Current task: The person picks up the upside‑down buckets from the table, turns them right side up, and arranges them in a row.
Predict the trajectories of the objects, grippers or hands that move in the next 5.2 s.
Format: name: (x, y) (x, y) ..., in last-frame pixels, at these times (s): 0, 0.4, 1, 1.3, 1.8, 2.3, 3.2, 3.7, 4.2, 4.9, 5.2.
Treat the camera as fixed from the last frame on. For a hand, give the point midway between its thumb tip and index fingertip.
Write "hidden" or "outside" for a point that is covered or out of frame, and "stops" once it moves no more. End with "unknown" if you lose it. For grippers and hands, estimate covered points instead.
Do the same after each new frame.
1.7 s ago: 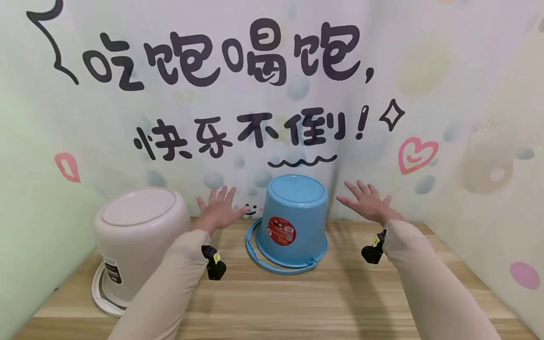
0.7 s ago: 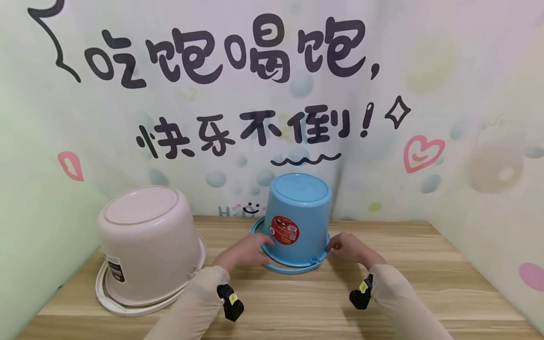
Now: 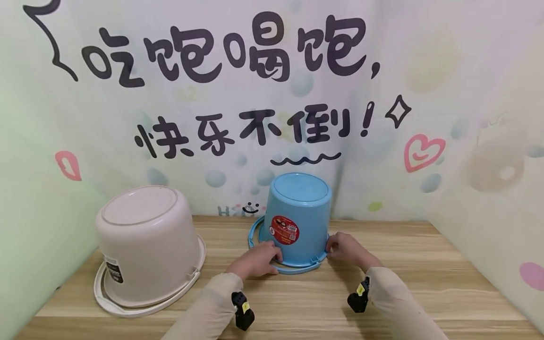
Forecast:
blue plastic bucket: (296, 222) (296, 221) (297, 217) (298, 217) (298, 217) (299, 216) (305, 207) (305, 203) (306, 202) (310, 208) (314, 212)
left hand: (279, 268) (277, 267) (280, 262) (280, 261) (280, 260) (285, 259) (297, 248) (299, 238) (301, 230) (296, 214) (294, 208)
right hand: (328, 254) (327, 254) (329, 251) (330, 250) (330, 251) (334, 249) (347, 231) (350, 220) (350, 209) (350, 191) (349, 184)

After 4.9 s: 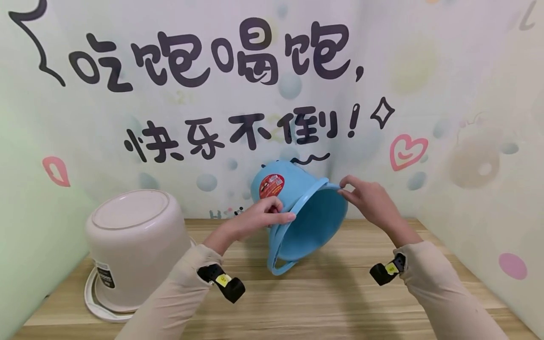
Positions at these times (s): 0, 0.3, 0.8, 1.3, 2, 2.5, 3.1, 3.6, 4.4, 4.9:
blue plastic bucket: (299, 210) (303, 214) (302, 216) (299, 211) (296, 205) (296, 210) (296, 223) stops
left hand: (286, 216) (284, 210) (277, 200) (260, 192) (252, 186) (253, 186) (253, 194) (253, 193) (248, 197) (243, 208)
right hand: (339, 192) (338, 185) (333, 178) (333, 179) (339, 191) (339, 189) (337, 195) stops

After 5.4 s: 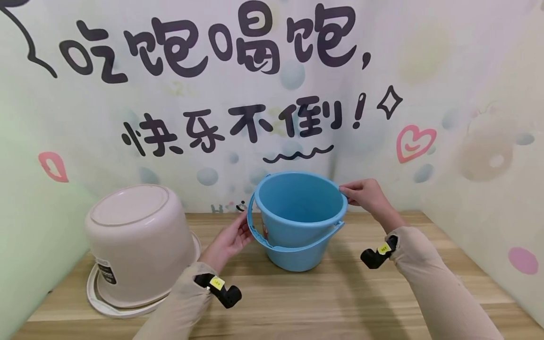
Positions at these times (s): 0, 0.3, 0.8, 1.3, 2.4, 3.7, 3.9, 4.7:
left hand: (249, 214) (253, 216) (255, 216) (241, 214) (159, 246) (118, 294) (120, 298) (130, 312)
right hand: (340, 189) (339, 189) (339, 188) (335, 180) (214, 204) (196, 249) (194, 250) (197, 255)

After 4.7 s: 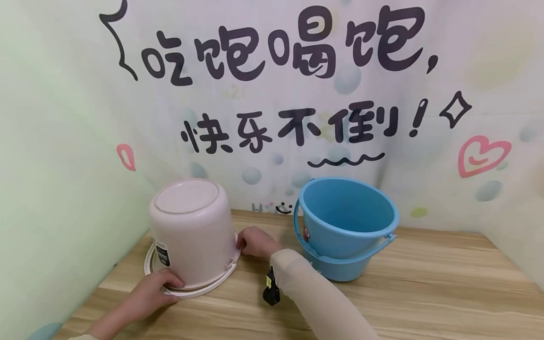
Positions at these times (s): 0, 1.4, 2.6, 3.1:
pale pink plastic bucket: (193, 236) (187, 225) (191, 211) (200, 210)
left hand: (181, 295) (168, 280) (168, 253) (170, 235)
right hand: (239, 250) (235, 238) (241, 212) (248, 201)

